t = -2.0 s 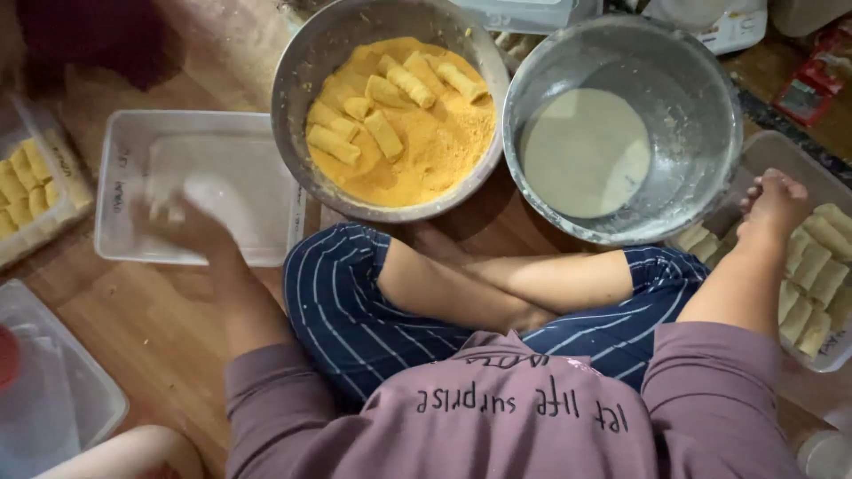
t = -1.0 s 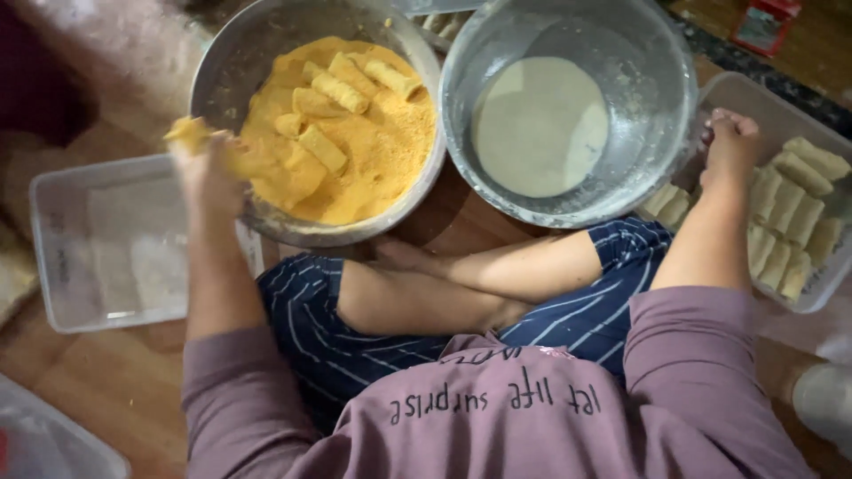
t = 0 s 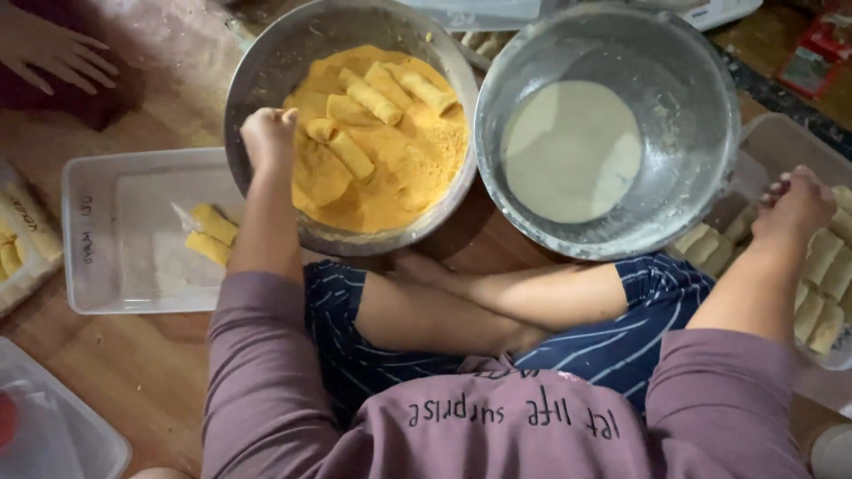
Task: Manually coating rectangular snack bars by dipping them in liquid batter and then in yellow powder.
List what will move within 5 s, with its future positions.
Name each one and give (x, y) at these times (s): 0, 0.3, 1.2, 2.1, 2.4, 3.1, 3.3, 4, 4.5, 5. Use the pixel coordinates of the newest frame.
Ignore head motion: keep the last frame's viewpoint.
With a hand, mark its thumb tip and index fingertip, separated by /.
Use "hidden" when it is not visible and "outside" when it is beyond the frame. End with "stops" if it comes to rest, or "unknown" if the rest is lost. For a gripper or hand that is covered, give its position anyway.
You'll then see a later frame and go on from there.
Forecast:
pair of yellow coated bars: (343, 149) (343, 149) (381, 148) (188, 210) (205, 181) stops
yellow coated bar: (349, 110) (349, 110) (349, 110) (349, 110) (349, 110) (370, 119) (366, 131) (196, 211) (183, 242) (183, 242)
handful of yellow coated bars: (373, 100) (373, 100) (373, 100) (373, 100) (373, 100) (373, 100) (373, 100) (373, 100) (373, 100) (358, 85)
left hand: (290, 116)/(282, 120) (311, 118)/(300, 136) (387, 160)/(379, 159) (179, 209)/(189, 226) (273, 123)/(264, 122) (364, 98)/(307, 94) (342, 115)/(317, 135) (149, 226)/(165, 223) (320, 123)/(321, 80) (346, 79)/(330, 82)
right hand: (803, 174)/(803, 167) (801, 176)/(795, 166) (781, 168)/(777, 162) (774, 169)/(775, 157) (773, 161)/(771, 152) (765, 162)/(760, 161) (770, 162)/(765, 160) (773, 164)/(772, 155) (776, 164)/(772, 156) (786, 157)/(783, 153)

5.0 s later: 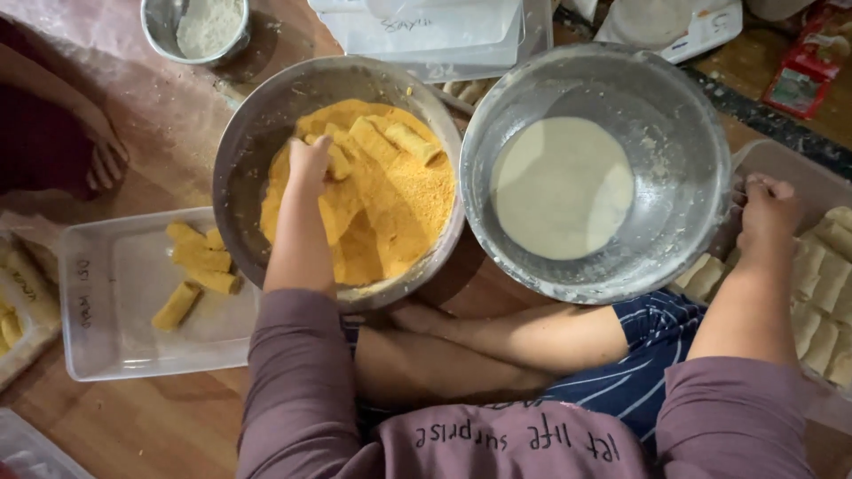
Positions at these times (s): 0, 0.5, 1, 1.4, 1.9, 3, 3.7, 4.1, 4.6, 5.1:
handful of yellow coated bars: (332, 157) (333, 156) (238, 160) (187, 283) (194, 352) stops
yellow coated bar: (374, 142) (374, 142) (374, 142) (374, 142) (374, 142) (166, 209) (141, 272) stops
yellow coated bar: (413, 142) (413, 142) (413, 142) (413, 142) (413, 142) (413, 142) (413, 142) (400, 146) (210, 263) (198, 277)
left hand: (324, 137)/(310, 140) (325, 138)/(306, 126) (223, 147)/(179, 135) (162, 278)/(128, 281) (332, 137)/(327, 138) (165, 201)/(129, 199) (372, 149)/(385, 133) (397, 159)/(393, 143) (182, 257)/(185, 257) (261, 184)/(227, 163)
right hand: (757, 182)/(753, 177) (738, 185)/(737, 182) (739, 185)/(736, 179) (742, 184)/(742, 181) (743, 184)/(739, 178) (734, 177)/(731, 172) (738, 174)/(736, 169) (736, 173)/(734, 167) (760, 230)/(783, 234) (767, 257)/(784, 260)

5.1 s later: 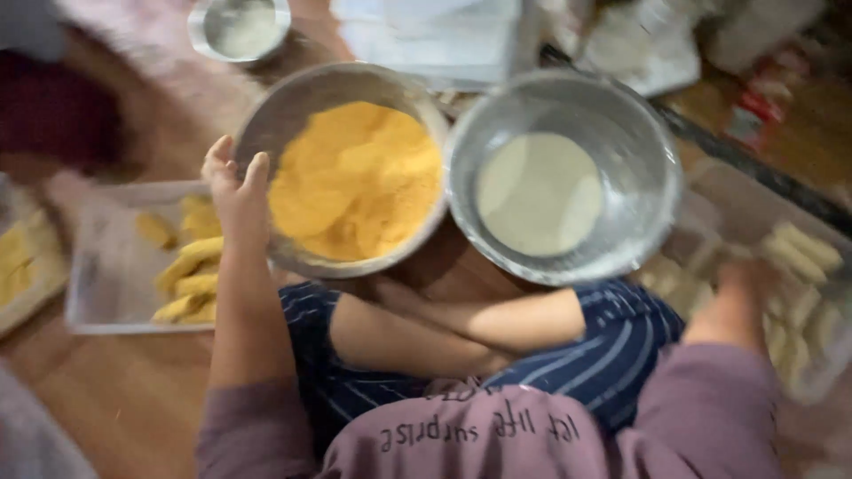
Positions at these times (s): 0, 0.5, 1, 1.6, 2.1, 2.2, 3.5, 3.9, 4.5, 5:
rolled snack bar: hidden hidden hidden (727, 260) (720, 212) (648, 188) (496, 180) (488, 197) (478, 201) (487, 197)
rolled snack bar: hidden hidden hidden hidden (711, 237) (644, 210) (479, 192) (466, 213) stops
rolled snack bar: hidden hidden hidden hidden (724, 195) (647, 169) (559, 177) stops
left hand: (258, 167)/(227, 145) (346, 206)/(330, 188) (360, 216)/(353, 200) (373, 217)/(371, 202) (378, 215)/(377, 200) (379, 214)/(378, 199) (387, 222)/(380, 205) stops
right hand: (739, 269)/(755, 272) (720, 248)/(740, 245) (710, 239)/(739, 244) (711, 269)/(739, 246) (760, 207)/(764, 197) (673, 169)/(680, 166) (484, 171)/(497, 178) (509, 187)/(516, 160) (473, 206)/(479, 192) (484, 194)/(488, 173)

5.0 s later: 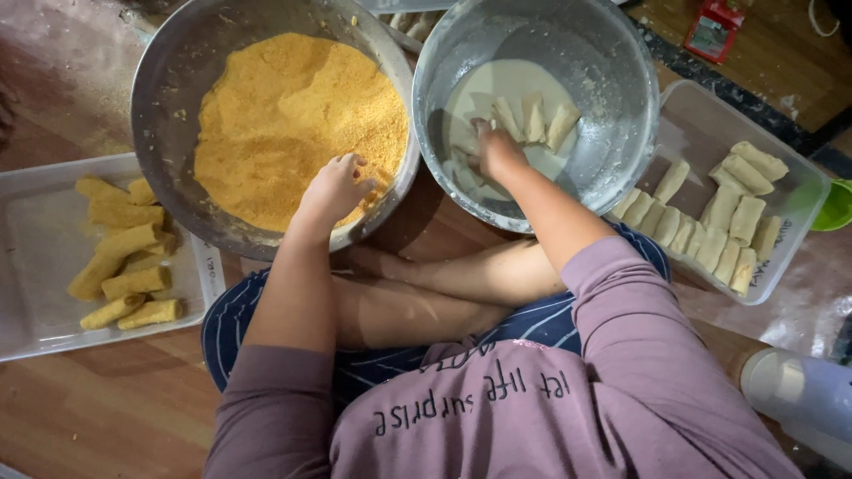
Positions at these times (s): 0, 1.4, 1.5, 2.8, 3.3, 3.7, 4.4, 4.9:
rolled snack bar: (474, 153) (491, 109) (444, 112) (363, 171) (326, 90) stops
rolled snack bar: hidden hidden hidden (497, 125) (490, 89) (382, 169) (347, 151) (311, 113)
left hand: (372, 186)/(360, 168) (368, 186)/(348, 169) (357, 187)/(340, 176) (374, 189)/(362, 158) (377, 185)/(371, 172) (379, 154)/(372, 164) (371, 149)/(357, 144) (339, 117)/(303, 107)
right hand: (473, 149)/(475, 126) (482, 127)/(495, 78) (454, 143)/(446, 88) (506, 138)/(513, 130) (487, 127)/(499, 73) (443, 111)/(432, 111) (470, 162)/(471, 155) (456, 138)/(456, 129)

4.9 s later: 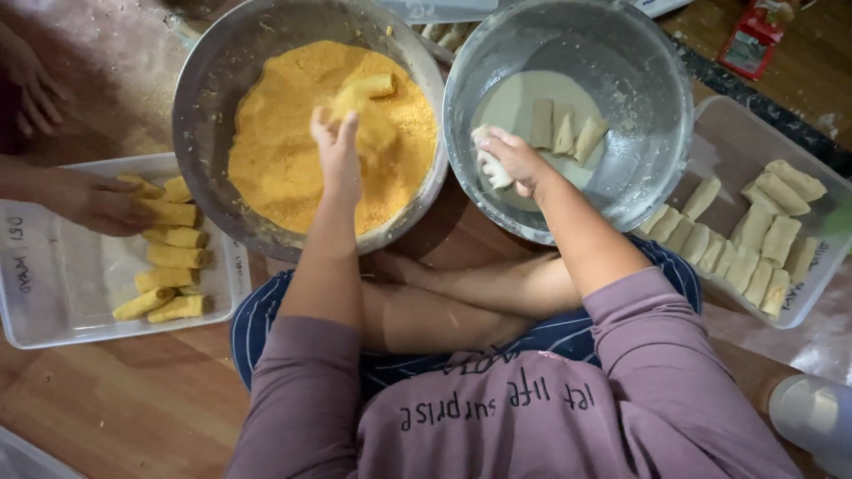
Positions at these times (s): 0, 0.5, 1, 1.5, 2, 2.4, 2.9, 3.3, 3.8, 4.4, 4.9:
rolled snack bar: (493, 160) (411, 168) (386, 177) (402, 168) (382, 97) (396, 78) stops
rolled snack bar: (541, 124) (541, 124) (541, 124) (539, 117) (530, 125) (559, 105) (482, 108) (415, 165) (402, 167) (405, 170) (319, 50)
rolled snack bar: (563, 132) (563, 132) (556, 121) (572, 122) (572, 122) (572, 122) (572, 122) (572, 122) (566, 123) (578, 110) (432, 156)
left hand: (369, 113)/(335, 103) (383, 152)/(389, 179) (375, 138)/(364, 150) (404, 189)/(392, 174) (375, 123)/(356, 112) (415, 175)/(413, 150) (399, 178)/(376, 180) (427, 174)/(405, 164) (377, 140)/(366, 143) (413, 177)/(401, 174) (388, 148)/(375, 168)
right hand: (480, 139)/(480, 130) (426, 154)/(414, 144) (552, 112)/(554, 104) (532, 133)/(546, 116) (531, 130)/(535, 122) (553, 92)/(548, 92) (480, 136)/(482, 92) (484, 102)/(478, 103) (561, 134)/(578, 125) (594, 81)/(580, 88) (429, 156)/(429, 139)

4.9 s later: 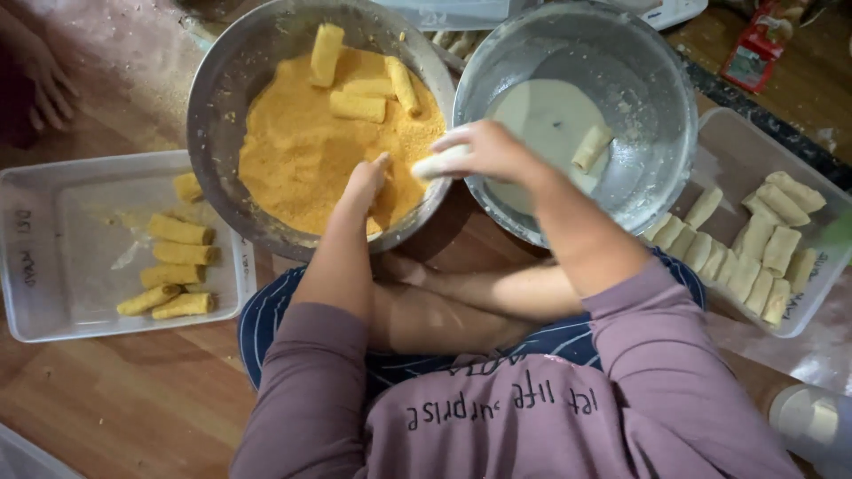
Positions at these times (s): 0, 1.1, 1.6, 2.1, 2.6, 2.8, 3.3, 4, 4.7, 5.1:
rolled snack bar: (441, 164) (422, 164) (405, 153) (305, 118) stops
rolled snack bar: (591, 148) (594, 133) (594, 121) (418, 164) (393, 140) (413, 162) (419, 165) (340, 126) stops
rolled snack bar: (703, 206) (703, 206) (703, 206) (703, 206) (716, 205) (719, 205) (722, 204) (573, 133) (578, 133) (430, 181)
left hand: (397, 154)/(384, 173) (423, 182)/(402, 162) (415, 163)/(399, 154) (404, 153)/(386, 176) (399, 162)/(381, 149) (389, 138)/(377, 149) (409, 191)/(400, 155) (363, 129)/(328, 107) (426, 188)/(420, 169) (376, 188)/(390, 190)
right hand: (438, 163)/(438, 146) (586, 147)/(605, 128) (592, 103)/(593, 102) (435, 166)/(424, 153) (688, 88)/(693, 77) (726, 186)/(741, 178) (734, 192)/(756, 194) (557, 150)/(567, 130) (557, 111)/(557, 121) (451, 162)/(439, 147)

